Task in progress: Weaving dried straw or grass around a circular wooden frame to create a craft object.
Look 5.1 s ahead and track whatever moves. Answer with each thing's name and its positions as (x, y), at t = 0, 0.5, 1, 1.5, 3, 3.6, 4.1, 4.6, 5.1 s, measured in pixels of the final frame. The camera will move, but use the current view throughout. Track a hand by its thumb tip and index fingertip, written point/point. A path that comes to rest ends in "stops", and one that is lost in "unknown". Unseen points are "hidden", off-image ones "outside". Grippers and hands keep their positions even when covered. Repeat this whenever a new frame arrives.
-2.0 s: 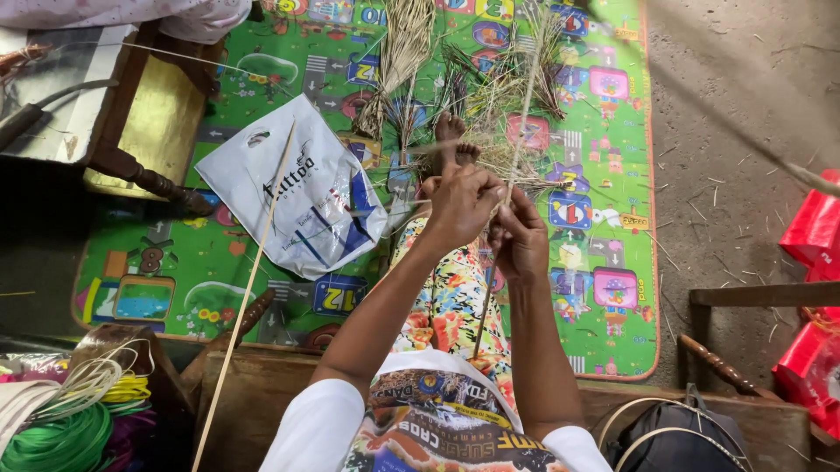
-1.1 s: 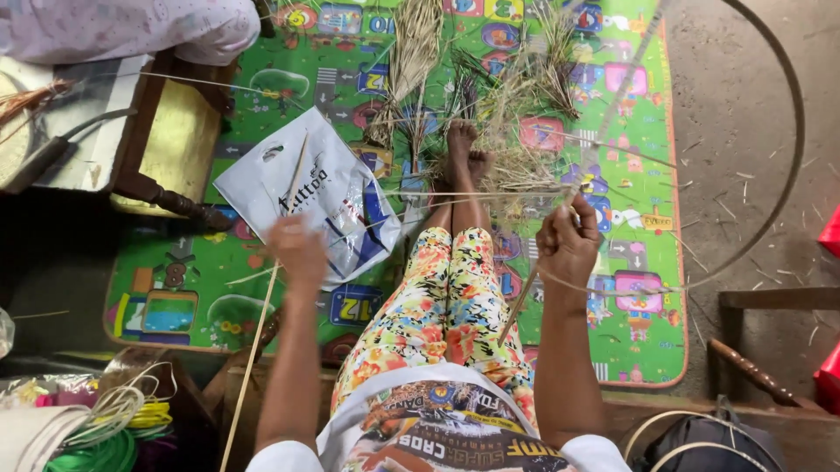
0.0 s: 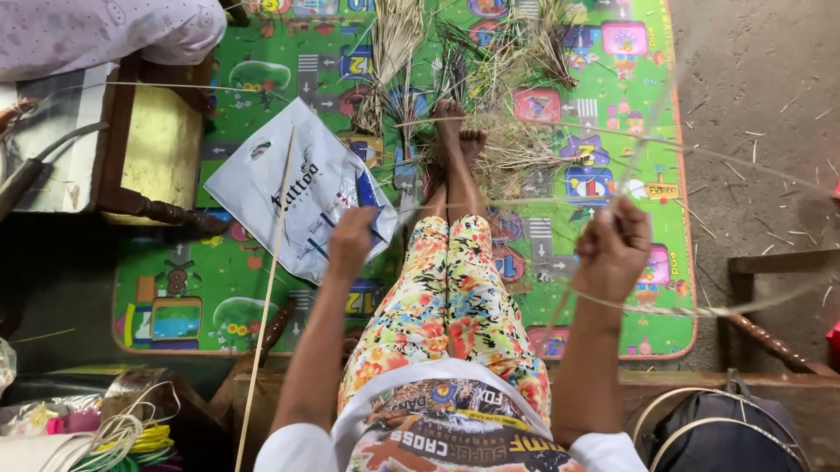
circular wooden hoop frame with cross sticks: (640, 138) (732, 142) (535, 145) (514, 150) (498, 164) (498, 160) (482, 171) (485, 174) (479, 194)
thin pale wrapping strip: (486, 203) (519, 192) (525, 205) (510, 208) (493, 226) (497, 223) (489, 238) (488, 239) (455, 254)
left hand: (366, 218)/(380, 215) (251, 246)/(236, 225) (514, 206)/(526, 175) (514, 209)/(511, 206) (480, 227)/(483, 231) (495, 213)/(493, 206) (494, 182)/(488, 199) (499, 183)/(496, 197) (461, 179)/(482, 175)
right hand: (600, 212)/(620, 201) (669, 206)/(682, 203) (523, 219)/(530, 203) (510, 223)/(518, 208) (499, 234)/(504, 210) (503, 234)/(507, 207) (489, 243)/(493, 215) (489, 242)/(494, 217) (491, 264)/(491, 240)

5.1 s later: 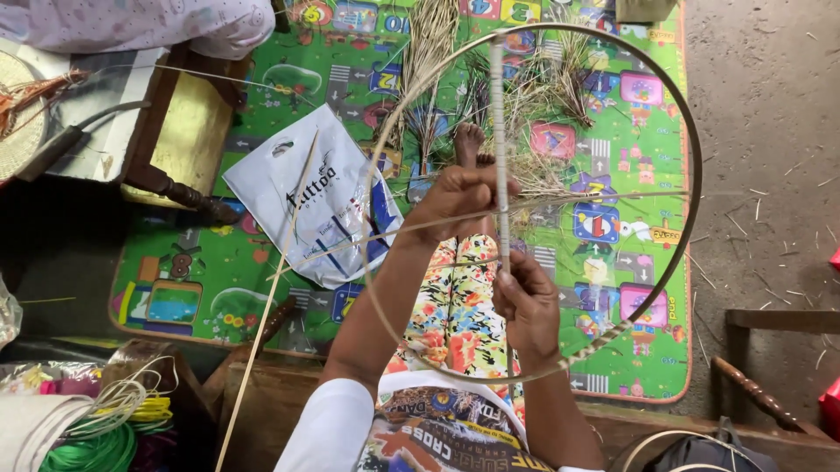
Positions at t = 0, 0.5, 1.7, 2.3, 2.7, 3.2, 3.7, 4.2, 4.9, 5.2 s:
circular wooden hoop frame with cross sticks: (504, 208) (487, 235) (489, 236) (496, 231) (486, 231) (484, 231) (494, 224) (490, 231) (524, 202) (531, 203)
thin pale wrapping strip: (472, 264) (461, 285) (465, 287) (469, 278) (466, 279) (465, 283) (473, 279) (467, 283) (513, 264) (519, 264)
left hand: (491, 191)/(511, 190) (477, 173)/(492, 185) (483, 208)/(497, 213) (470, 166)/(495, 151) (488, 245)/(500, 245) (493, 246)/(502, 240) (501, 271)/(501, 263) (494, 250)/(502, 244) (521, 266)/(519, 255) (529, 257)/(522, 252)
right hand: (506, 277)/(509, 254) (492, 299)/(495, 275) (496, 302)/(499, 278) (503, 296)/(506, 272) (495, 295)/(498, 273) (494, 301)/(496, 276) (498, 292)/(502, 268) (496, 300)/(499, 277) (518, 277)/(523, 253) (520, 275)/(524, 256)

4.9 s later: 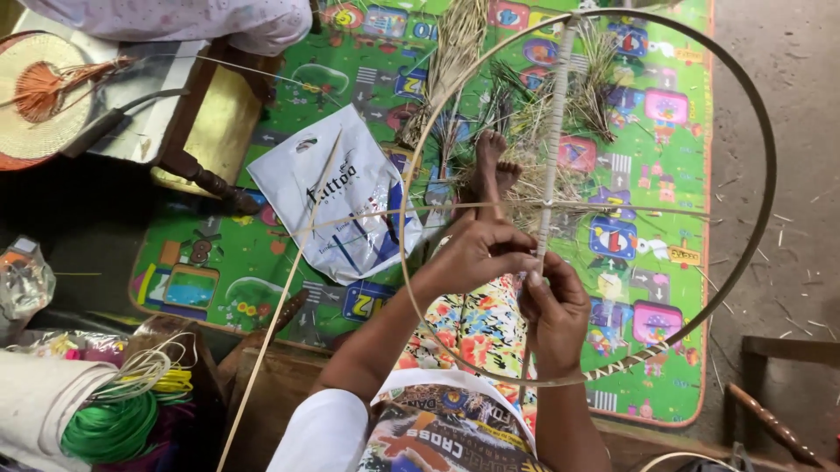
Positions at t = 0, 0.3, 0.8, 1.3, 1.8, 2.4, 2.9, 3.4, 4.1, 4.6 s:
circular wooden hoop frame with cross sticks: (547, 203) (555, 204) (578, 204) (575, 205) (571, 207) (574, 200) (568, 200) (572, 203) (561, 185) (575, 172)
thin pale wrapping strip: (533, 264) (539, 264) (551, 264) (549, 266) (549, 267) (550, 263) (546, 269) (547, 269) (541, 246) (542, 233)
left hand: (541, 264)/(540, 255) (551, 255)/(544, 250) (555, 250)/(555, 246) (554, 255)/(557, 252) (558, 255)/(559, 253) (558, 252)/(560, 250) (556, 252)/(561, 251) (552, 259)/(562, 255) (549, 242)/(542, 242) (550, 231)/(543, 231)
right hand: (535, 278)/(542, 254) (538, 276)/(543, 257) (553, 275)/(567, 253) (551, 274)/(566, 258) (548, 277)/(561, 260) (550, 273)/(565, 252) (549, 275)/(564, 251) (549, 273)/(565, 255) (553, 265)/(533, 269) (550, 251)/(543, 251)

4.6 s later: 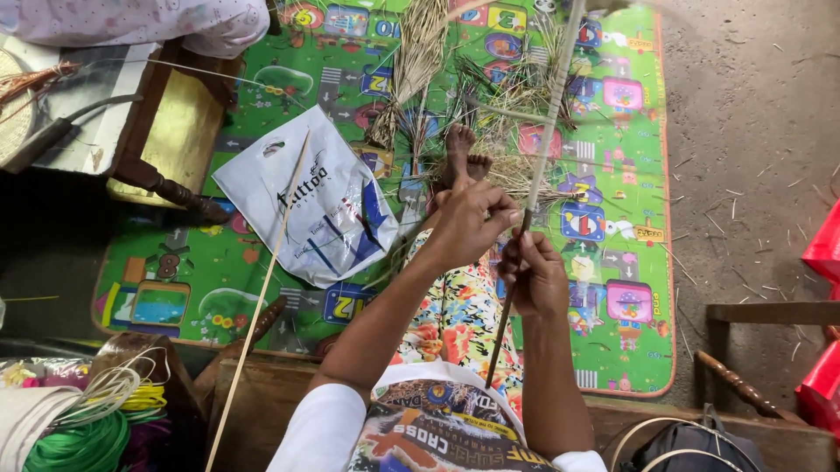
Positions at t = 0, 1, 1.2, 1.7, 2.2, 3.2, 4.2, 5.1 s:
circular wooden hoop frame with cross sticks: (542, 157) (536, 149) (534, 152) (526, 155) (523, 154) (532, 153) (536, 149) (525, 149)
left hand: (522, 216)/(515, 216) (507, 202)/(504, 203) (511, 203)/(507, 204) (510, 206)/(508, 204) (509, 202)/(505, 205) (508, 208)/(502, 207) (507, 205)/(500, 204) (507, 212)/(506, 210)
right hand: (524, 236)/(517, 237) (525, 217)/(514, 226) (521, 217)/(513, 223) (509, 216)/(517, 208) (509, 218)/(519, 208) (516, 222)/(514, 226) (521, 220)/(511, 223) (510, 222)/(517, 207)

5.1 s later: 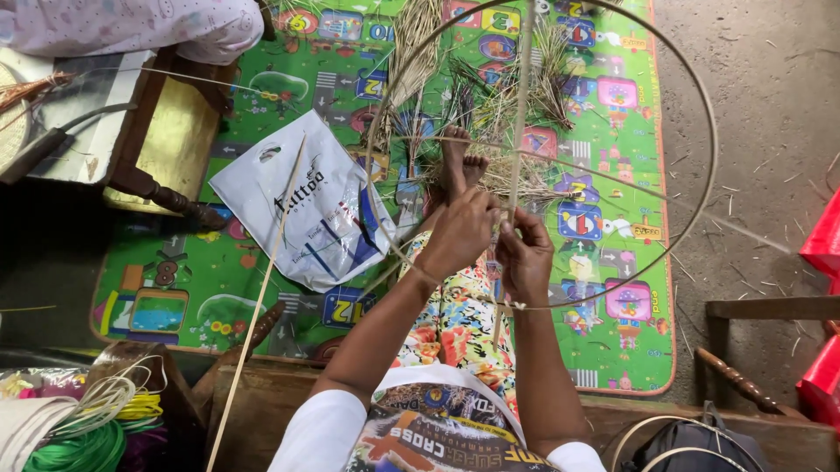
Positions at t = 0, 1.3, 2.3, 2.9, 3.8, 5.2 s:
circular wooden hoop frame with cross sticks: (517, 151) (561, 152) (614, 152) (536, 162) (533, 164) (585, 172)
thin pale wrapping strip: (501, 219) (504, 212) (475, 213) (524, 238) (519, 233) (472, 227)
left hand: (500, 214)/(500, 212) (477, 213)/(463, 193) (378, 214)/(379, 178) (523, 227)/(526, 223) (521, 229)/(517, 230) (504, 272)/(498, 263)
right hand: (504, 224)/(511, 208) (537, 227)/(544, 213) (571, 232)/(582, 224) (525, 244)/(544, 229) (519, 241)/(523, 226) (542, 251)/(544, 231)

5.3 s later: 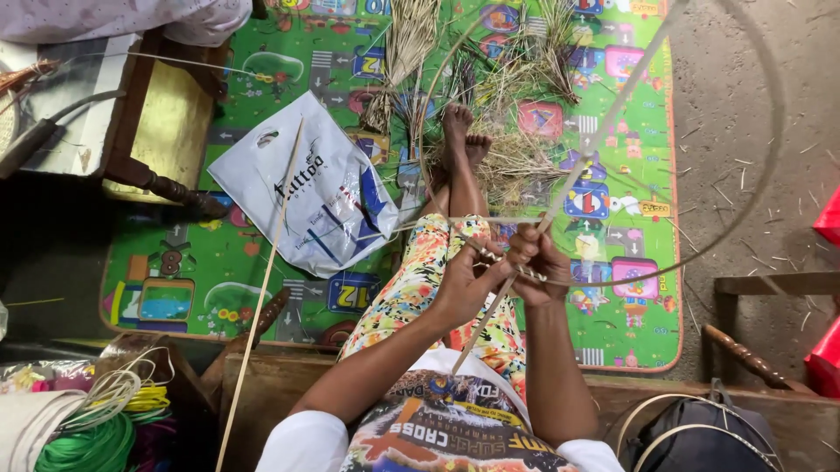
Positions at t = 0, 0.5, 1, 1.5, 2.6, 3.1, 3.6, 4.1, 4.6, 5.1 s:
circular wooden hoop frame with cross sticks: (587, 157) (565, 159) (561, 170) (554, 171) (550, 171) (548, 169) (551, 171) (549, 170) (564, 149) (523, 147)
thin pale wrapping strip: (472, 219) (473, 221) (472, 225) (471, 228) (470, 229) (470, 226) (471, 228) (472, 225) (479, 216) (514, 215)
left hand: (507, 263)/(502, 255) (509, 262)/(499, 255) (511, 267)/(500, 258) (506, 267)/(495, 256) (504, 269)/(493, 256) (504, 266)/(493, 255) (508, 265)/(496, 255) (505, 264)/(493, 253) (497, 266)/(492, 248) (512, 208)/(516, 199)
right hand: (547, 233)/(537, 226) (528, 236)/(530, 220) (530, 240)/(531, 223) (523, 242)/(526, 223) (520, 245)/(524, 227) (520, 243)/(524, 226) (522, 244)/(526, 226) (520, 243)/(524, 225) (534, 225)/(539, 213) (516, 228)/(520, 216)

